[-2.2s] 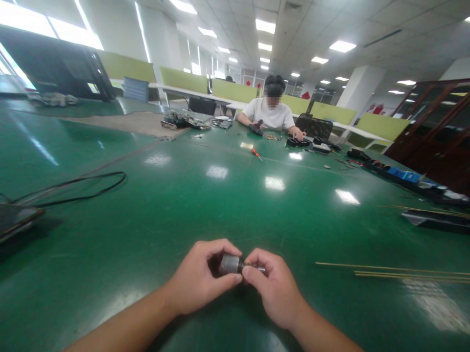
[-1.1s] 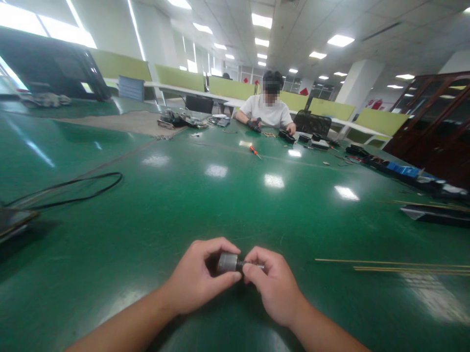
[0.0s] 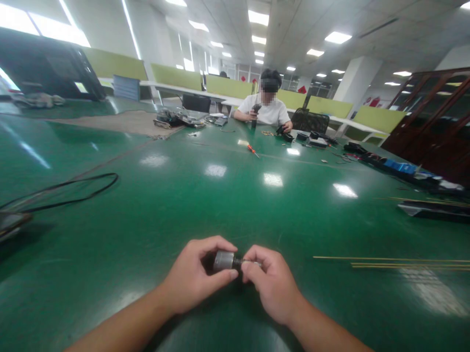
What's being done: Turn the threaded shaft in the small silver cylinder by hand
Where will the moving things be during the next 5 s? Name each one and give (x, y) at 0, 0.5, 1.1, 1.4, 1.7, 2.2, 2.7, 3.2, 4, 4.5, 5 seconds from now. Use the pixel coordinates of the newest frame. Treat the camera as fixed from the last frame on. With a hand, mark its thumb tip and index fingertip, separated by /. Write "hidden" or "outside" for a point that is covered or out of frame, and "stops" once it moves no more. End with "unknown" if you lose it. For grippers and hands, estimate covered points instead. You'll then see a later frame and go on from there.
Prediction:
small silver cylinder with dark shaft: (225, 260) (226, 261) (226, 260) (226, 261) (225, 259) (225, 259) (224, 257) (222, 255) (220, 246) (219, 245) (218, 242)
small metal coil spring: (249, 263) (250, 264) (250, 264) (250, 263) (250, 262) (250, 261) (249, 259) (249, 259) (249, 253) (251, 252) (253, 250)
left hand: (237, 273)/(237, 258) (236, 273)/(237, 257) (236, 271)/(237, 257) (235, 272)/(236, 257) (236, 271)/(237, 255) (235, 269)/(236, 254) (234, 268)/(234, 254) (233, 264)/(232, 249) (231, 255)/(229, 241) (230, 253)/(228, 240) (228, 250)/(227, 239)
right hand: (243, 266)/(247, 279) (243, 265)/(247, 279) (243, 265)/(246, 278) (243, 264)/(246, 278) (243, 265)/(246, 276) (246, 261)/(248, 276) (247, 259)/(249, 276) (243, 260)/(245, 273) (245, 261)/(242, 257) (247, 258)/(244, 252) (248, 256)/(246, 251)

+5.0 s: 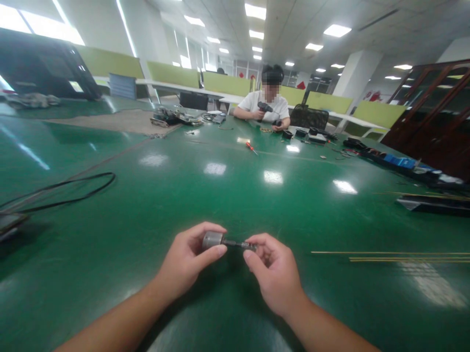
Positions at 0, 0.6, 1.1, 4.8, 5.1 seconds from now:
small silver cylinder with dark shaft: (214, 240) (211, 237) (210, 226) (152, 252) (235, 235)
small metal coil spring: (250, 246) (253, 245) (264, 238) hidden (247, 234)
left hand: (225, 247)/(224, 236) (223, 242)/(220, 233) (219, 229)/(195, 238) (189, 260)/(186, 232) (242, 242)/(243, 231)
right hand: (245, 252)/(243, 248) (247, 251)/(246, 248) (269, 230)/(259, 253) (235, 270)/(235, 261) (251, 246)/(258, 225)

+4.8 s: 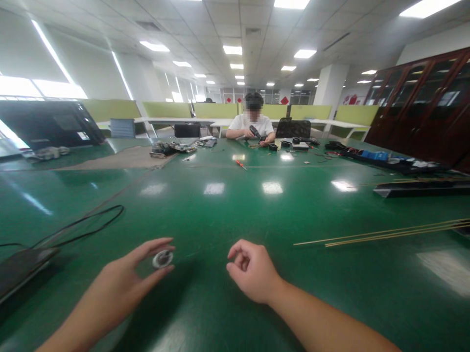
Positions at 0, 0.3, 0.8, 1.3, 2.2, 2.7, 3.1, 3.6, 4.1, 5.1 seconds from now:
small silver cylinder with dark shaft: (163, 259) (228, 240) (227, 241) (229, 245) (229, 245) (228, 246) (228, 245) (227, 244) stops
small metal coil spring: hidden (239, 238) (241, 239) (244, 244) (245, 244) (245, 244) (245, 244) (245, 242) stops
left hand: (191, 262)/(188, 242) (235, 246)/(235, 236) (234, 247)/(232, 236) (233, 249)/(234, 240) (235, 250)/(235, 240) (235, 250)/(234, 240) (235, 250)/(234, 240) (234, 250)/(233, 239) stops
right hand: (230, 268)/(229, 261) (242, 247)/(247, 230) (239, 252)/(240, 239) (236, 251)/(239, 248) (235, 248)/(239, 249) (237, 248)/(241, 249) (237, 247)/(243, 248) (238, 246)/(243, 248) (239, 246)/(243, 247) (242, 244)/(246, 245)

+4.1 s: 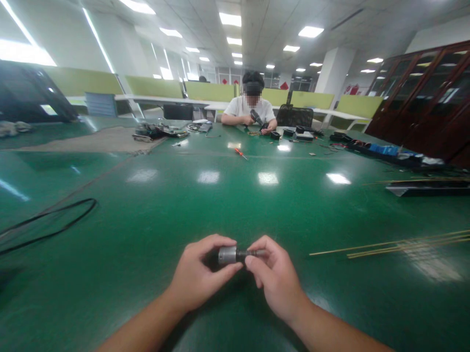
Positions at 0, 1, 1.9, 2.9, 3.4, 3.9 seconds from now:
small silver cylinder with dark shaft: (228, 255) (227, 252) (224, 252) (222, 250) stops
small metal coil spring: (253, 253) (257, 251) (258, 251) (260, 250) stops
left hand: (236, 263)/(236, 248) (235, 260)/(233, 245) (233, 257)/(230, 243) stops

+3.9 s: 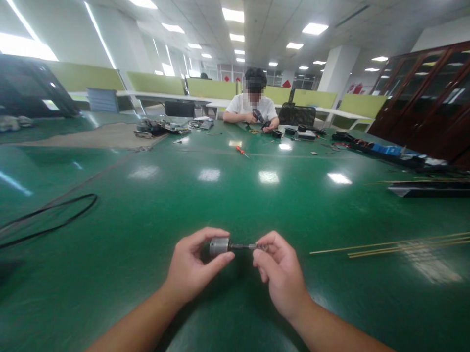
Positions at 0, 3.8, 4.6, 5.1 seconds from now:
small silver cylinder with dark shaft: (220, 246) hidden hidden (234, 254)
small metal coil spring: (261, 247) hidden hidden (244, 247)
right hand: (253, 252)/(257, 253) outside/(201, 338) outside/(201, 336) (246, 264)/(245, 231)

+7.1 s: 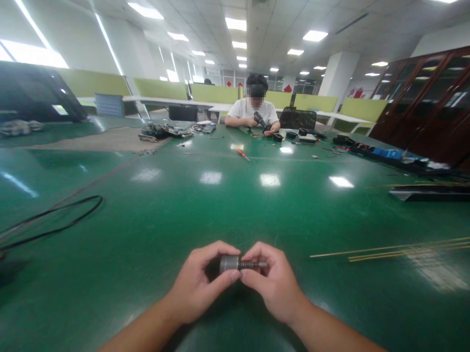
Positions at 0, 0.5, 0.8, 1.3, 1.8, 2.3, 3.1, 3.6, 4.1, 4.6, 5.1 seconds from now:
small metal coil spring: (250, 264) (250, 263) (249, 264) (250, 263) (250, 263) (249, 261) (249, 259) (251, 258) (251, 258) (253, 258) (255, 256)
left hand: (236, 270)/(239, 258) (235, 270)/(239, 258) (234, 269)/(239, 256) (235, 269)/(239, 257) (234, 267)/(239, 255) (233, 266)/(237, 255) (234, 265)/(236, 253) (233, 264)/(235, 254) (233, 263)/(235, 253) stops
right hand: (238, 274)/(245, 269) (241, 274)/(247, 269) (242, 275)/(247, 269) (243, 273)/(248, 269) (243, 272)/(249, 268) (244, 270)/(251, 265) (244, 266)/(250, 264) (245, 265)/(252, 265) (245, 264)/(252, 263) (247, 263)/(253, 263) (249, 262)/(254, 262)

